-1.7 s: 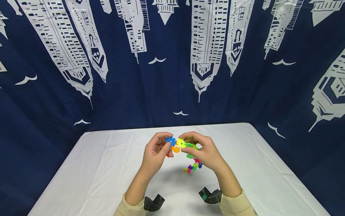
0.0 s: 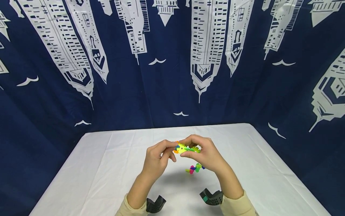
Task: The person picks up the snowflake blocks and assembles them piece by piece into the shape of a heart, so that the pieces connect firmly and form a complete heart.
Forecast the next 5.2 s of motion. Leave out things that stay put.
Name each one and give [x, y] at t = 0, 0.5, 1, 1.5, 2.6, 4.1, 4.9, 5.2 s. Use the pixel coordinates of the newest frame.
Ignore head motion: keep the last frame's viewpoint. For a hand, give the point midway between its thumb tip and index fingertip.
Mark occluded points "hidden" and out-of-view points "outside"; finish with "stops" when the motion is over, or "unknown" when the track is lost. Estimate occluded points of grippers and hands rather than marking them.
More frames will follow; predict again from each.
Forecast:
left hand: [180, 147] [180, 145] [180, 142] [179, 141] [175, 140] [175, 156] stops
right hand: [184, 150] [183, 148] [186, 145] stops

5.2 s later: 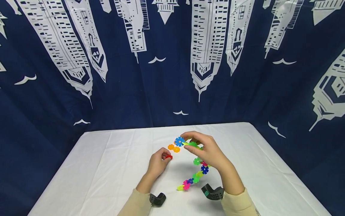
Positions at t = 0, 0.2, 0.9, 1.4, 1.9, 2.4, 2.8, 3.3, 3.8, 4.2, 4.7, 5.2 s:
multicolored snowflake block chain: [203, 163] [202, 162] [201, 163] [202, 168] [202, 169] [204, 171] [207, 173] [206, 171] [205, 169] [202, 168] [204, 165] [202, 162]
blue snowflake block: [180, 142] [180, 142] [181, 143] [183, 140] [180, 144] [180, 145] [180, 147] [180, 146] [182, 143] [184, 140] [194, 133] [198, 133]
red snowflake block: [169, 157] [168, 152] [166, 139] [169, 140] [171, 142] [174, 143] [176, 144] [176, 143] [175, 139] [178, 136] [189, 128] [194, 127]
left hand: [174, 156] [173, 152] [170, 137] [174, 138] [177, 141] [178, 142] [178, 144] [179, 143] [176, 139] [175, 139] [175, 141] [174, 144]
right hand: [186, 142] [187, 142] [183, 144] [185, 141] [182, 145] [183, 145] [183, 149] [183, 147] [185, 144] [187, 140] [196, 134] [197, 131]

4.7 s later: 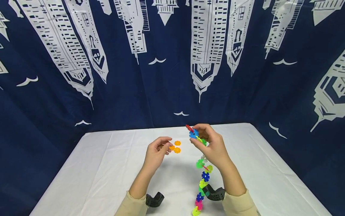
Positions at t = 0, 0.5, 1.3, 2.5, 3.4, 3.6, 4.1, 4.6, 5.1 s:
multicolored snowflake block chain: [204, 166] [201, 163] [201, 163] [200, 163] [197, 163] [198, 160] [199, 160] [197, 162] [197, 164]
blue snowflake block: [194, 134] [198, 133] [197, 134] [196, 137] [193, 140] [194, 140] [194, 141] [190, 145] [189, 147]
red snowflake block: [189, 128] [194, 128] [192, 130] [191, 133] [187, 138] [187, 137] [187, 138] [181, 143] [182, 146]
dark orange snowflake block: [172, 148] [172, 148] [171, 147] [168, 139] [169, 139] [170, 141] [168, 140] [170, 141] [175, 143]
right hand: [195, 135] [197, 132] [195, 133] [194, 136] [189, 138] [189, 137] [189, 138] [184, 144] [183, 147]

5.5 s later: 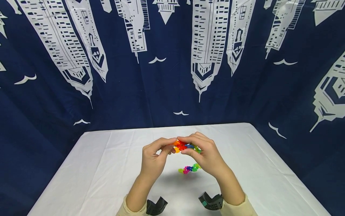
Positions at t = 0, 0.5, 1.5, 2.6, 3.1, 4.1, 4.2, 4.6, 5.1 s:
blue snowflake block: [190, 146] [189, 146] [192, 142] [195, 140] [197, 140] [197, 140] [197, 140] [195, 141] [193, 143]
red snowflake block: [182, 146] [182, 147] [186, 140] [190, 135] [192, 135] [191, 136] [191, 136] [190, 136] [187, 140]
dark orange snowflake block: [177, 143] [178, 143] [180, 136] [185, 131] [187, 130] [186, 131] [186, 131] [185, 132] [182, 136]
light orange snowflake block: [177, 151] [177, 151] [177, 151] [177, 151] [177, 150] [174, 137] [174, 137] [170, 137] [169, 136]
left hand: [180, 144] [180, 144] [176, 137] [181, 145] [181, 150] [179, 137] [180, 137] [176, 137] [173, 135]
right hand: [183, 147] [182, 147] [188, 139] [193, 133] [195, 133] [194, 134] [194, 134] [192, 135] [189, 138]

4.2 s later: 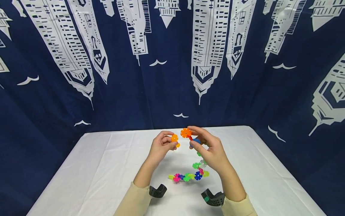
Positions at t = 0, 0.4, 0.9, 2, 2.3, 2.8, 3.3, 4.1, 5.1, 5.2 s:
multicolored snowflake block chain: [201, 166] [200, 166] [200, 168] [203, 173] [205, 176] [209, 180] [209, 182] [208, 181] [207, 176] [207, 176]
blue snowflake block: [196, 142] [195, 143] [193, 145] [195, 149] [195, 149] [194, 151] [195, 152] [193, 152] [198, 148] [198, 148]
red snowflake block: [190, 138] [189, 138] [187, 142] [189, 147] [189, 148] [190, 150] [189, 151] [188, 150] [194, 146] [194, 146]
dark orange snowflake block: [186, 133] [184, 133] [182, 138] [183, 143] [182, 144] [182, 147] [182, 149] [181, 148] [187, 143] [187, 143]
light orange snowflake block: [174, 138] [170, 138] [168, 137] [174, 141] [175, 142] [178, 144] [178, 145] [176, 144] [180, 137] [180, 136]
left hand: [179, 139] [175, 139] [173, 136] [177, 142] stops
right hand: [193, 136] [191, 137] [189, 140] [185, 145] [185, 146] [183, 149] [183, 150] [183, 150] [188, 144] [189, 144]

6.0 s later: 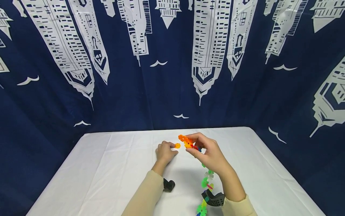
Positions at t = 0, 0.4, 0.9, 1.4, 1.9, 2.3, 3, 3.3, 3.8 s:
multicolored snowflake block chain: [208, 177] [208, 178] [209, 178] [205, 175] [203, 173] [199, 172] [205, 173] [207, 175] [209, 178]
light orange snowflake block: [182, 138] [183, 138] [183, 137] [185, 136] [189, 137] [187, 140] [185, 142] [183, 143] [182, 145]
white snowflake block: hidden hidden [174, 153] [167, 141] [171, 140] [172, 142] [173, 141] stops
left hand: [180, 150] [179, 151] [177, 150] [172, 139] [174, 140] [174, 141] [176, 142] [176, 143] [179, 144]

